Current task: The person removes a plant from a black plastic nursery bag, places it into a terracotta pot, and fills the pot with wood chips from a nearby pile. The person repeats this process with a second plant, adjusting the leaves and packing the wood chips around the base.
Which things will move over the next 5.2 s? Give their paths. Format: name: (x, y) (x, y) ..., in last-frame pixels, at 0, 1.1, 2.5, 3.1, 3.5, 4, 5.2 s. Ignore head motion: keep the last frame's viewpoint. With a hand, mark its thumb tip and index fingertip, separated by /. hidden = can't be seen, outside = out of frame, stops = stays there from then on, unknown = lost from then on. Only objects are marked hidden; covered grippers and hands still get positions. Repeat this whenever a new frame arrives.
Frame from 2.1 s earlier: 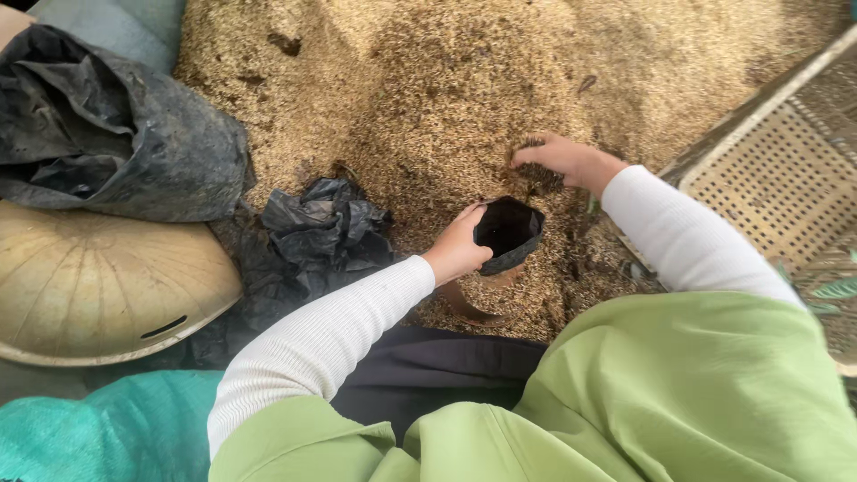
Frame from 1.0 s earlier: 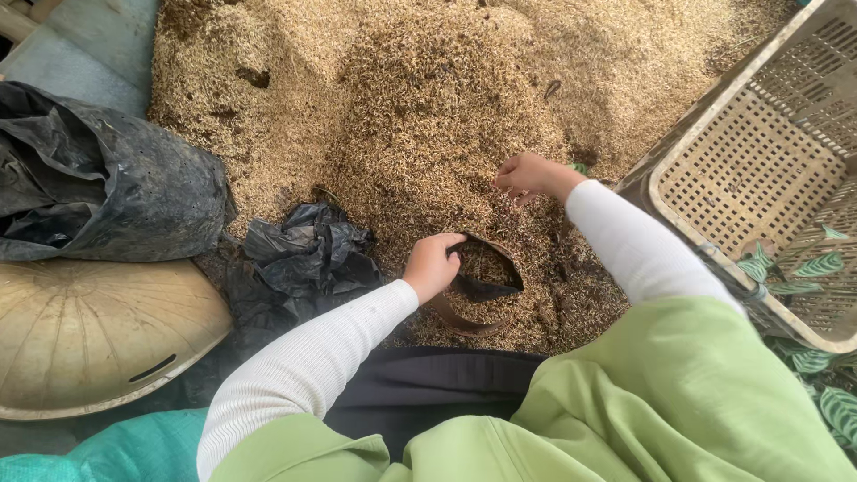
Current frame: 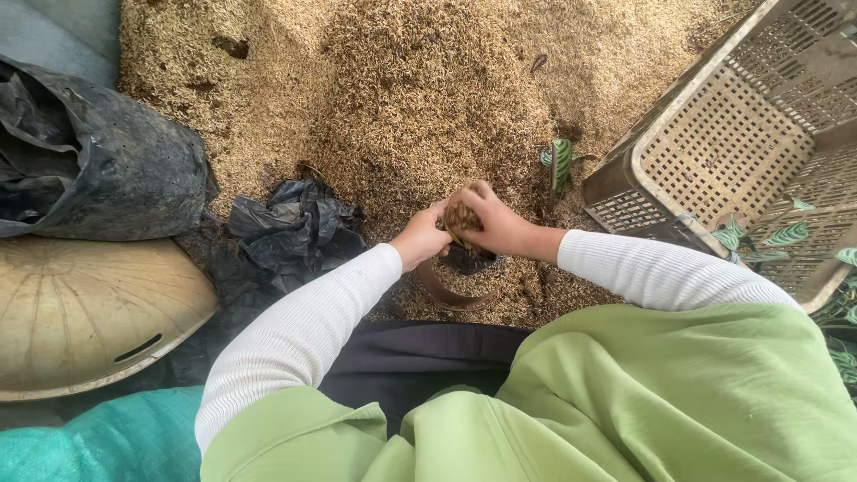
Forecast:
small black plastic nursery bag: (469, 254) (474, 247) (468, 243) (471, 240) (476, 241) (464, 228) (477, 230)
seedling with striped green leaves: (560, 163) (560, 163) (560, 163) (560, 163) (560, 163) (560, 163) (578, 132)
left hand: (450, 239)/(457, 200) (449, 245)/(464, 200) (445, 249)/(454, 206) (445, 246)/(455, 211) (450, 233)/(465, 220) (444, 240)/(454, 198) (461, 215)/(470, 199)
right hand: (458, 232)/(449, 199) (491, 238)/(478, 239) (504, 255)/(488, 252) (478, 255)/(466, 254) (500, 227)/(499, 217) (473, 269)/(464, 230) (555, 177)/(551, 179)

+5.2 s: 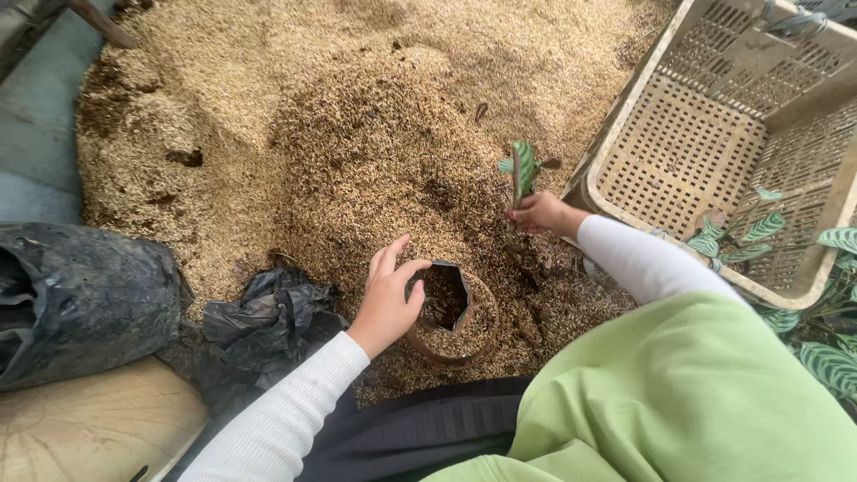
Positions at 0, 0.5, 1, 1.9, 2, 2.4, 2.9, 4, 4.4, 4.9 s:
small black plastic nursery bag: (442, 296) (450, 347) (424, 326) stops
seedling with striped green leaves: (521, 173) (461, 181) (412, 267) (426, 264) (424, 265) (426, 271) (440, 265) (474, 301) stops
left hand: (422, 286)/(427, 267) (433, 314)/(435, 293) (430, 311)/(427, 289) (440, 298)/(431, 296) (440, 300)/(430, 293) (443, 299)/(444, 290) (451, 298)/(453, 290) (461, 332)/(457, 325) (461, 331)/(454, 327) (468, 328)/(458, 324)
right hand: (512, 217)/(510, 218) (469, 241)/(459, 237) (438, 293)/(441, 285) (446, 295)/(453, 288) (445, 301)/(440, 287) (467, 233)/(454, 233) (384, 242)/(379, 191) (452, 302)/(427, 277) (451, 301)/(422, 283) (441, 290)/(405, 292)

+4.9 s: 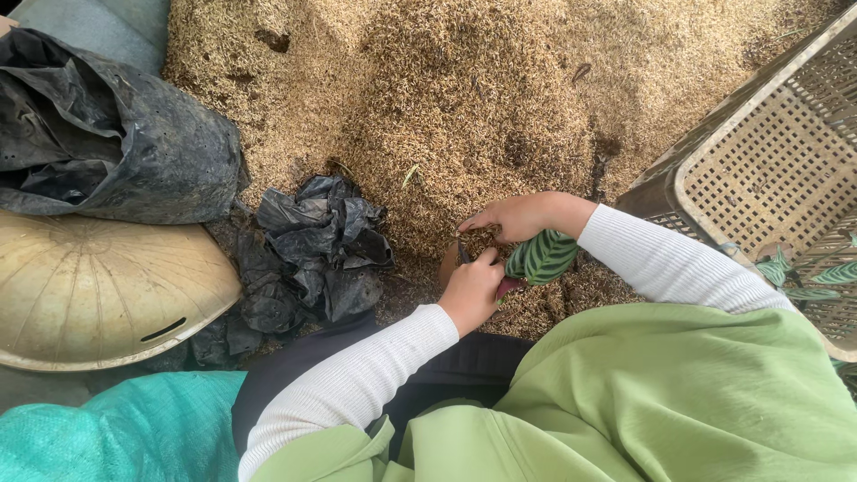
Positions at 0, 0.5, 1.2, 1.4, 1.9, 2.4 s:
seedling with striped green leaves: (536, 261) (529, 263) (536, 250) (523, 253) (494, 210) (505, 217)
left hand: (512, 285)/(503, 278) (500, 288)/(498, 280) (495, 280)/(511, 264) (493, 273)/(505, 262) (495, 249)/(493, 250) (503, 251)/(506, 241)
right hand: (495, 242)/(459, 233) (463, 234)/(458, 225) (491, 228)/(469, 215) (473, 239)/(459, 231) (512, 277)/(506, 243) (525, 233)/(519, 217)

